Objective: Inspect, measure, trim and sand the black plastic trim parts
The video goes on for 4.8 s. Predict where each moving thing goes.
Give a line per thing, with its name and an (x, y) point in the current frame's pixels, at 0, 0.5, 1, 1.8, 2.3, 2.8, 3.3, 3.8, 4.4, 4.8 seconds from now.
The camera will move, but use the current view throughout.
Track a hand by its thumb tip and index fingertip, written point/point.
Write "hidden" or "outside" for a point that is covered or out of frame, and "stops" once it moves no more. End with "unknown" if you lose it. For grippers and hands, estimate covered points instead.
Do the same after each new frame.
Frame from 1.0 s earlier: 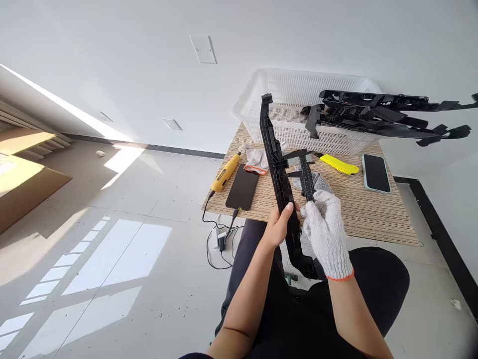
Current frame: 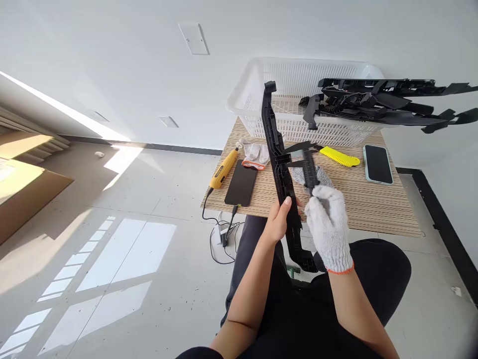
long black plastic trim part: (284, 179) (276, 184) (274, 184) (271, 183) (222, 172) (265, 61) (271, 97) (271, 96) (268, 94) (273, 84)
black caliper: (313, 184) (316, 191) (313, 215) (311, 217) (341, 209) (372, 200) (370, 204) stops
left hand: (290, 196)/(299, 206) (281, 191)/(294, 200) (276, 187)/(287, 195) (275, 187)/(287, 195) (230, 185)/(246, 182) (282, 35)/(276, 35) (262, 74)/(264, 67) (243, 115)/(252, 107) (251, 98)/(255, 101) (268, 87)/(274, 67)

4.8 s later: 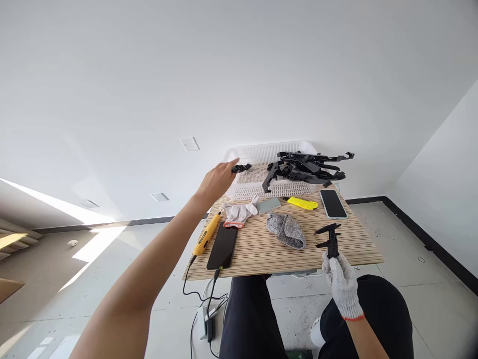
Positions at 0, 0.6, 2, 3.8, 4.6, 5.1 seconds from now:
long black plastic trim part: (238, 169) (239, 176) stops
long black plastic trim part: hidden hidden (301, 171) (212, 190) (250, 209) (270, 252)
black caliper: (332, 241) (333, 242) (333, 242) hidden (293, 251) (294, 299)
left hand: (234, 172)/(237, 160) (225, 191)/(243, 183) (277, 183)/(284, 176) (220, 163)/(211, 115) (258, 175)/(257, 148) (258, 217)/(266, 207)

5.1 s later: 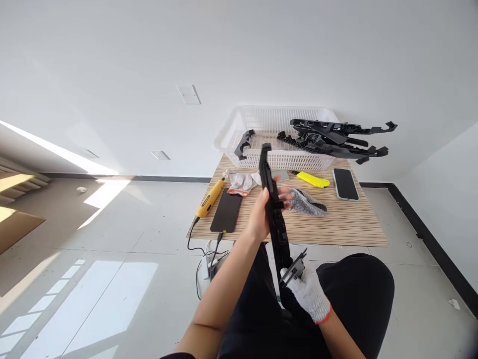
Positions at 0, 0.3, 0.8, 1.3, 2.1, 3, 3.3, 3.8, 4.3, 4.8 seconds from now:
long black plastic trim part: (276, 224) (276, 230) (274, 252) stops
black caliper: (294, 268) (288, 240) (315, 187) (301, 181) (302, 181) (301, 180) (302, 182) (298, 202) (294, 212) (296, 214)
left hand: (269, 188)/(277, 178) (281, 219)/(287, 215) (278, 251)/(284, 247) (279, 254)/(285, 249) (279, 253)/(285, 248) (280, 254)/(283, 247) (280, 254)/(284, 248) (281, 253)/(287, 250) (280, 253)/(288, 252) (278, 266)/(285, 264)
right hand: (281, 268)/(289, 277) (283, 252)/(289, 253) (314, 196)/(328, 188) (314, 186)/(319, 179) (309, 187)/(325, 188) (311, 184)/(324, 184) (311, 188)/(325, 187) (306, 205)/(319, 210) (306, 216)/(308, 204) (307, 218)/(311, 207)

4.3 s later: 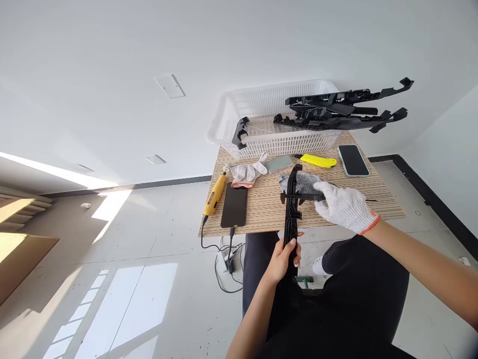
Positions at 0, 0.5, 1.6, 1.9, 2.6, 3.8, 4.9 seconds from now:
long black plastic trim part: (291, 239) (291, 238) (291, 227) (291, 227) (292, 227) (296, 227) (288, 180)
black caliper: (305, 196) (306, 198) (303, 202) (303, 201) (311, 194) (310, 215) (316, 205)
left hand: (296, 239)/(303, 236) (295, 251)/(302, 248) (295, 245)/(301, 241) (296, 245)/(301, 240) (300, 260)/(305, 249) (314, 325)/(306, 244) (303, 250)/(295, 226)
right hand: (318, 198)/(318, 186) (319, 200)/(322, 189) (316, 204)/(312, 186) (313, 203)/(316, 196) (314, 202)/(323, 184) (317, 217)/(320, 202) (321, 207)/(325, 190)

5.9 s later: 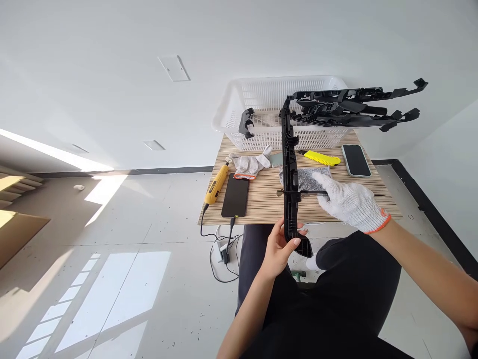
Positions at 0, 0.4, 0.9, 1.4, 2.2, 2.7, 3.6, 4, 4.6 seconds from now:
black caliper: (308, 193) (307, 193) (322, 200) (306, 208) (304, 207) (303, 210) stops
left hand: (298, 238)/(292, 217) (290, 236)/(286, 214) (304, 252)/(294, 221) (302, 242)/(299, 223) stops
right hand: (324, 194)/(314, 173) (319, 194)/(318, 184) (328, 201)/(332, 176) (318, 209)/(320, 183) (318, 205)/(321, 204) (314, 208)/(327, 211) (316, 209)/(338, 216) (312, 211)/(336, 215) (315, 211)/(331, 216)

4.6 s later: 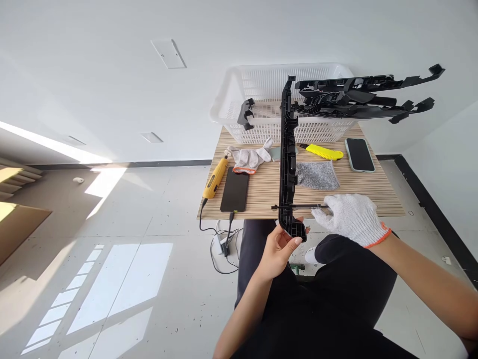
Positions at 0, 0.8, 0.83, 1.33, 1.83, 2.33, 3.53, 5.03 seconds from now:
long black plastic trim part: (288, 158) (285, 156) (285, 156) (285, 159) (288, 154) (273, 121) (294, 124) (311, 136)
black caliper: (304, 206) (356, 195) (366, 179) (339, 178) (342, 181) stops
yellow utility knife: (323, 152) (323, 152) (323, 152) (323, 152) (321, 147) (340, 176) (334, 186) (334, 201)
left hand: (300, 238)/(300, 222) (299, 238)/(298, 222) (299, 238)/(298, 222) (301, 235)/(297, 219) (309, 214)/(304, 188) (300, 180)/(277, 155) (307, 194)/(284, 169) (310, 205)/(295, 180)
right hand: (316, 207)/(332, 212) (348, 193)/(351, 194) (358, 187)/(356, 187) (342, 186)/(340, 177) (327, 148)/(324, 146) (344, 182)/(340, 171) (329, 193)/(326, 191) (325, 199)/(323, 198)

